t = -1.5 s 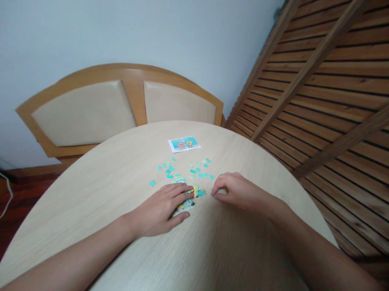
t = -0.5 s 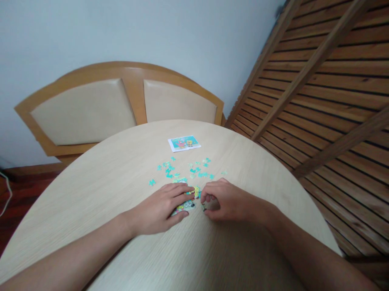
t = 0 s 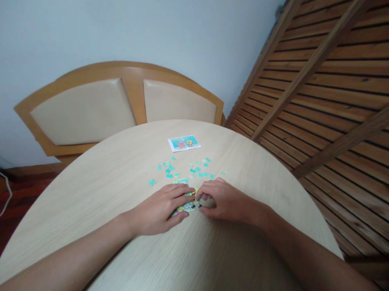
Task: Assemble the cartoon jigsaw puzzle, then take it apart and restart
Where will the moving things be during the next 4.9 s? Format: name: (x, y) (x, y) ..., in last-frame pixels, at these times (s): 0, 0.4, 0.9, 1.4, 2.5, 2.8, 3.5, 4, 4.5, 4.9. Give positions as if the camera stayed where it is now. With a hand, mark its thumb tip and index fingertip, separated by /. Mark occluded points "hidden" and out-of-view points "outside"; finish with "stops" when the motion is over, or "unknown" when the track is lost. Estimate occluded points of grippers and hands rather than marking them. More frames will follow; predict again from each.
pale green puzzle piece: hidden hidden hidden hidden hidden hidden hidden hidden (210, 185) (212, 201)
left hand: (187, 214)/(201, 198) (187, 215)/(200, 198) (187, 214)/(200, 199) (185, 200)/(193, 190) (181, 191)/(186, 181) (184, 195)/(191, 187) (186, 196)/(192, 187) (181, 195)/(190, 187) (184, 210)/(199, 201) (184, 209)/(198, 200)
right hand: (203, 209)/(198, 202) (199, 210)/(198, 202) (199, 206)/(199, 207) (199, 205)/(199, 206) (216, 175)/(208, 169) (204, 179)/(195, 169) (198, 180)/(191, 167) (206, 178)/(201, 177) (213, 187)/(207, 183) (218, 199)/(212, 206)

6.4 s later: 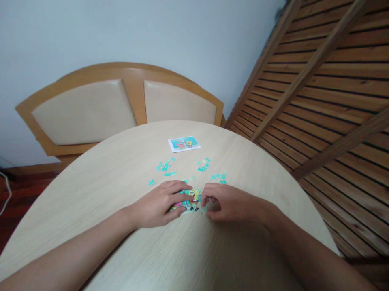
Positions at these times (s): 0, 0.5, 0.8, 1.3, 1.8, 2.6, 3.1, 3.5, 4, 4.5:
turquoise puzzle piece: (223, 177) (223, 177) (223, 177) (223, 177) (223, 179) (223, 181) (222, 178) (221, 179) (217, 187) (215, 188)
right hand: (213, 212)/(203, 209) (212, 213)/(202, 209) (209, 209)/(202, 205) (206, 209)/(200, 204) (219, 173)/(213, 172) (219, 183)/(213, 169) (225, 180)/(216, 173) (221, 180)/(218, 176) (220, 188)/(215, 185) (219, 191)/(215, 186)

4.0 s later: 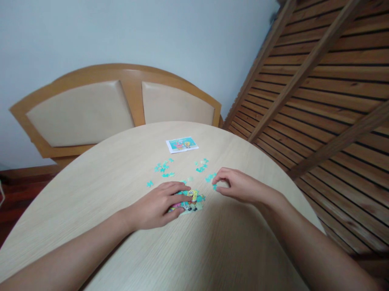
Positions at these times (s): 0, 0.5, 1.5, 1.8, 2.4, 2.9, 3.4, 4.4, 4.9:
turquoise puzzle piece: (215, 188) (213, 189) (210, 194) (206, 195) (203, 193) (207, 194) (209, 200) (209, 199) (211, 196)
right hand: (217, 188)/(213, 185) (217, 191)/(213, 187) (215, 198)/(208, 194) (207, 195)/(202, 195) (203, 189)/(196, 186) (206, 188)/(198, 181) (211, 194)/(204, 191) (216, 200)/(206, 198) (214, 190)/(211, 193)

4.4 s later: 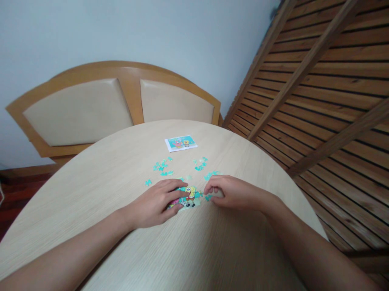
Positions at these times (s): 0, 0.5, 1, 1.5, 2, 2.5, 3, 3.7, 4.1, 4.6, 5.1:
turquoise puzzle piece: (208, 197) (210, 194) (210, 196) (210, 197) (213, 197) (215, 197) (192, 197) (178, 201) (177, 202) stops
left hand: (181, 205)/(193, 196) (181, 205)/(193, 196) (180, 204)/(194, 195) (170, 196)/(180, 193) (174, 197)/(186, 193) (175, 197)/(186, 193) (183, 196)/(189, 193) (175, 203)/(183, 202) (174, 204)/(178, 205) (172, 204)/(177, 205) (171, 200)/(177, 198)
right hand: (215, 199)/(205, 196) (213, 188)/(210, 191) (215, 193)/(210, 194) (215, 200)/(208, 194) (217, 202)/(211, 195) (219, 203)/(214, 195) (192, 198)/(193, 197) (187, 218)/(183, 204) (187, 214)/(182, 207) (187, 214)/(182, 208) (188, 215)/(180, 211)

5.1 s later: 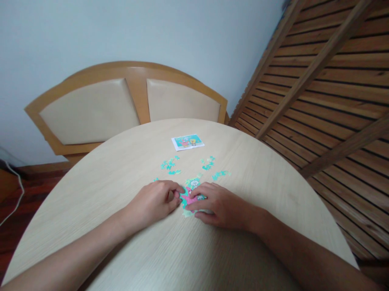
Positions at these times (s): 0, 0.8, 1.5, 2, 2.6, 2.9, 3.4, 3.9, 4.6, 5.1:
turquoise patterned puzzle piece: hidden hidden hidden hidden hidden hidden (224, 176) (223, 194) (223, 196) (217, 199)
left hand: (178, 198)/(184, 197) (176, 179)/(180, 173) (185, 192)/(186, 174) (185, 199)/(194, 185) (184, 210)/(195, 195) (188, 219)/(199, 203) (186, 216)/(198, 201) (182, 209)/(198, 194) stops
right hand: (196, 214)/(187, 211) (196, 229)/(184, 211) (209, 179)/(207, 165) (220, 179)/(214, 171) (221, 179)/(220, 174) (215, 171)/(212, 158) (245, 166)/(243, 171) (228, 195)/(218, 193) (228, 198)/(218, 198) (221, 201)/(218, 204)

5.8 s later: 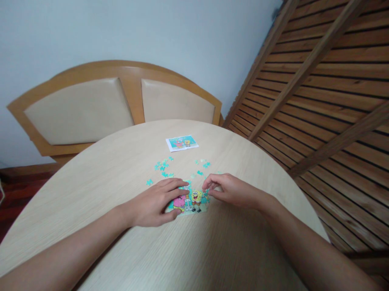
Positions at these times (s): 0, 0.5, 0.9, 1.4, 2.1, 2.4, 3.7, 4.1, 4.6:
left hand: (176, 211)/(192, 194) (176, 211)/(191, 195) (175, 210)/(191, 195) (176, 210)/(191, 195) (177, 211)/(192, 194) (181, 203)/(192, 190) (166, 179)/(176, 179) (166, 181)/(173, 181) (167, 182)/(170, 183)
right hand: (208, 191)/(203, 191) (207, 189)/(200, 188) (206, 190)/(202, 189) (205, 189)/(198, 183) (206, 192)/(199, 187) (204, 189)/(199, 188) (200, 213)/(191, 196) stops

